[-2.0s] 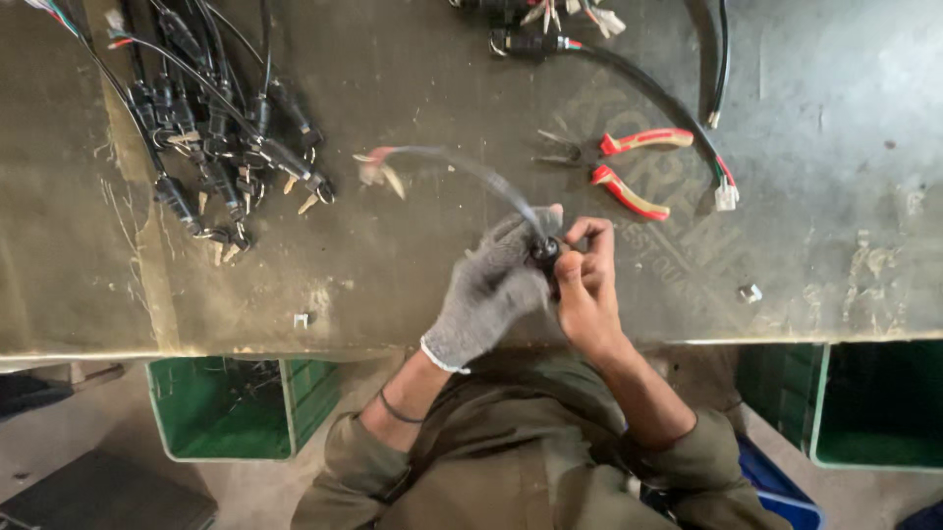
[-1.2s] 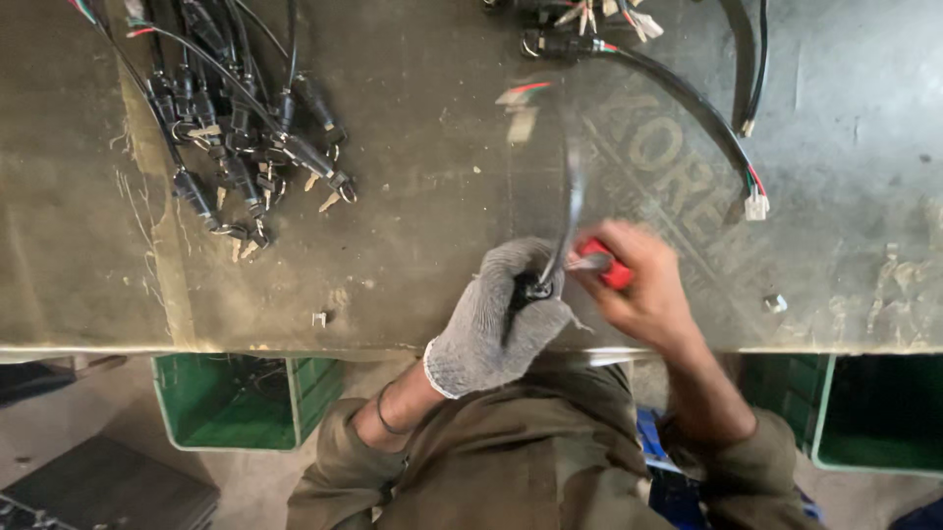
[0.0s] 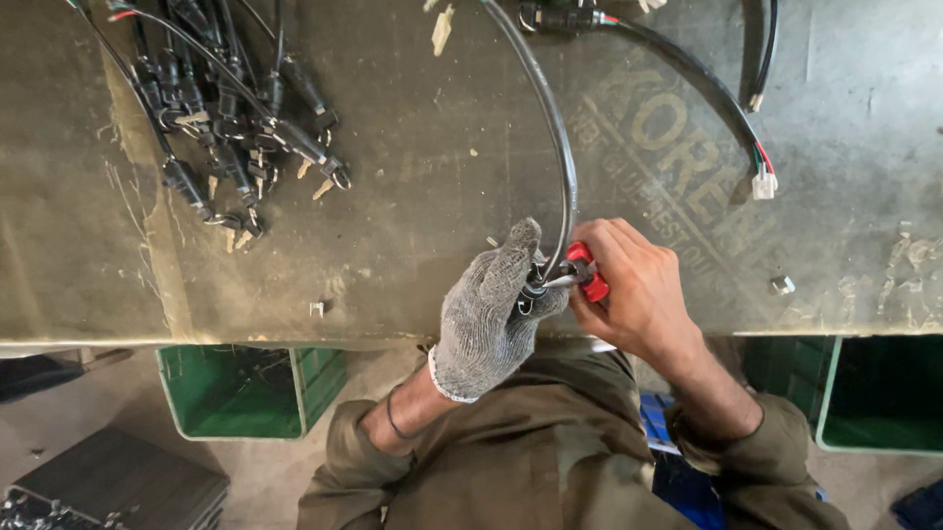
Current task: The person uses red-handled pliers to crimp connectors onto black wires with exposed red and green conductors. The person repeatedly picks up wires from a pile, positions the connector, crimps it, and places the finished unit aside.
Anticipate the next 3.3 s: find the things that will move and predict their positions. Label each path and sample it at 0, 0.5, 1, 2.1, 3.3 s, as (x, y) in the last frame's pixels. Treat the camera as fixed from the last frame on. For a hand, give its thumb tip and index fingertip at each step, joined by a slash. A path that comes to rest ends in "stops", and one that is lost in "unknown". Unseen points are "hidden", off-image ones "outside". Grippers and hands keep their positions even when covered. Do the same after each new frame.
red-handled pliers: (582, 274) (588, 277) (597, 281) (596, 290) (579, 284)
black key switch with cable: (569, 184) (567, 182) (589, 187) (604, 189) (592, 189)
left hand: (554, 294)/(532, 226) (554, 295)/(535, 230) (568, 303)/(548, 233) (546, 296)/(552, 248) (552, 306)/(546, 245)
right hand: (576, 284)/(580, 249) (572, 283)/(588, 261) (590, 285)/(597, 261) (577, 278)/(608, 278) (561, 283)/(585, 271)

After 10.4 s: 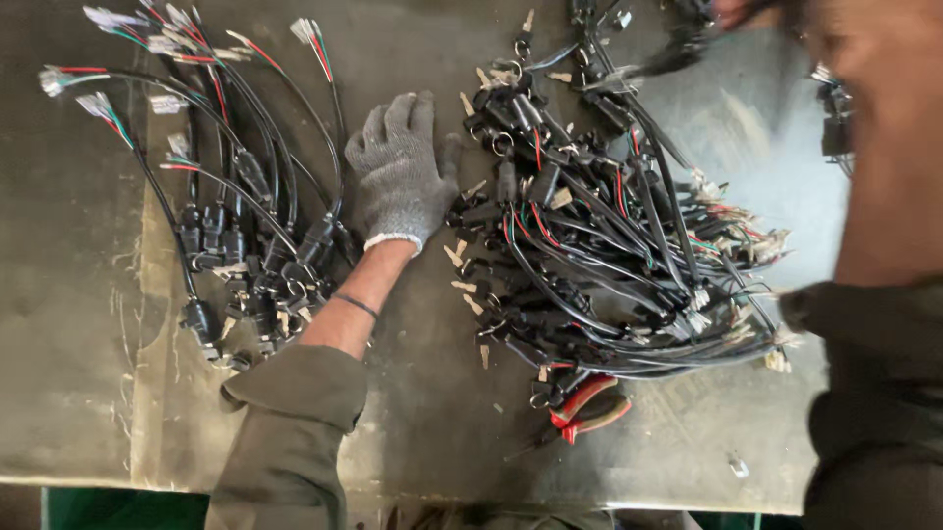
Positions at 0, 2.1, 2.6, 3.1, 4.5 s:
left hand: (462, 130)/(426, 75) (453, 142)/(425, 92) (454, 140)/(424, 90) (457, 114)/(433, 67) (594, 457)/(602, 428)

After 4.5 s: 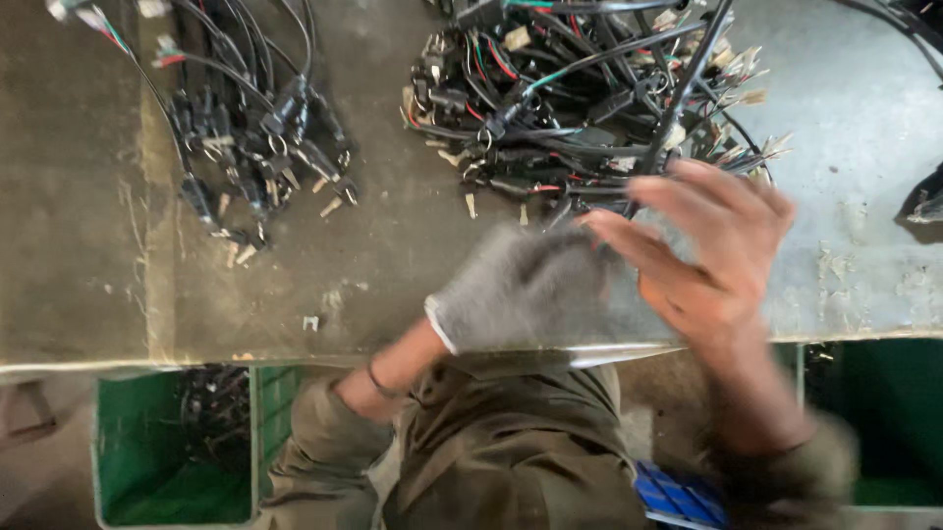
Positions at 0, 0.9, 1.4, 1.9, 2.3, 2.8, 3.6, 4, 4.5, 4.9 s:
red-handled pliers: (565, 248) (565, 248) (565, 248) (565, 248) (565, 248) (565, 248) (565, 248) (565, 248) (568, 251) (541, 277)
black key switch with cable: (656, 147) (473, 292) (651, 383) (513, 202) (434, 286) (441, 256) (444, 321) (485, 211) (518, 203) (543, 232)
left hand: (568, 267)/(574, 243) (470, 288)/(494, 272) (628, 407)/(623, 395) (503, 276)/(527, 257) (511, 294)/(492, 238) (534, 305)/(527, 269) (534, 357)/(542, 336) (518, 295)/(525, 257) (487, 291)/(505, 266) (480, 291)/(490, 254)
right hand: (630, 224)/(622, 216) (497, 353)/(499, 339) (838, 325)/(757, 338) (555, 261)/(553, 226) (546, 287)/(539, 258) (549, 304)/(543, 269) (543, 356)/(520, 331) (531, 310)/(540, 269) (566, 281)/(581, 242) (540, 304)/(526, 268)

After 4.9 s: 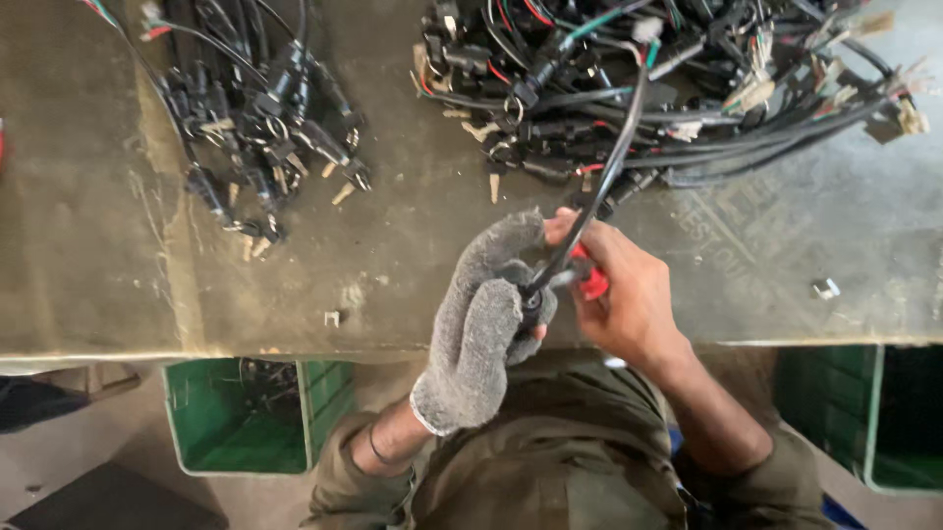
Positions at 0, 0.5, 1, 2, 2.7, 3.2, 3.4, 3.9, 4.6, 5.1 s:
red-handled pliers: (584, 272) (568, 276) (567, 294) (582, 308) (567, 244) stops
black key switch with cable: (586, 213) (580, 208) (577, 192) (625, 256) (413, 154) (199, 52) (199, 52) (199, 52) hidden hidden
black key switch with cable: hidden hidden hidden hidden (665, 149) (608, 269) (623, 267) (621, 322) (460, 218) (450, 259)
left hand: (510, 291)/(524, 241) (534, 319)/(515, 240) (538, 313)/(509, 253) (553, 357)/(553, 270) (486, 221)/(467, 150) (582, 277)/(601, 237) (574, 296)/(591, 242) (564, 364)/(551, 319) (507, 271)/(514, 234) (532, 284)/(522, 259)
right hand: (581, 294)/(566, 255) (559, 288)/(571, 257) (566, 293)/(588, 281) (555, 325)/(562, 282) (625, 179)/(636, 150) (631, 265)/(631, 251) (613, 280)/(627, 259) (625, 351)/(656, 258) (531, 304)/(537, 245) (557, 281)/(547, 256)

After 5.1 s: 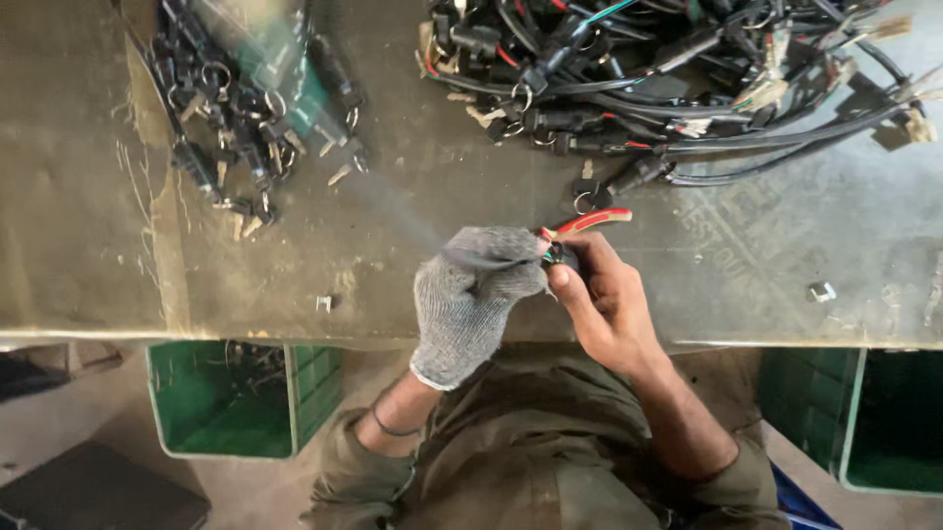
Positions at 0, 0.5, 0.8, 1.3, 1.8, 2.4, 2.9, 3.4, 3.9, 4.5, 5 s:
red-handled pliers: (578, 227) (578, 227) (578, 227) (565, 252) (611, 261) (605, 265) (588, 269) (600, 270) (593, 247) (589, 265) (598, 186)
black key switch with cable: (449, 247) (454, 300) (473, 273) (393, 240) (377, 259) (475, 218) (481, 213) (485, 212) (472, 204) (473, 209) (425, 200)
left hand: (533, 276)/(524, 250) (541, 302)/(536, 278) (556, 313)/(546, 278) (518, 290)/(504, 256) (544, 303)/(540, 242) (523, 316)/(544, 274) (487, 303)/(550, 264) (513, 302)/(541, 259) (489, 283)/(544, 254) (473, 294)/(542, 243) (461, 251)/(486, 203)
right hand: (557, 274)/(548, 249) (605, 280)/(565, 265) (587, 285)/(581, 250) (578, 281)/(593, 244) (616, 256)/(618, 229) (588, 227)/(647, 224) (581, 220)/(670, 223) (615, 227)/(661, 237) (588, 204)/(641, 195) (593, 223)/(678, 233) (508, 288)/(537, 207)

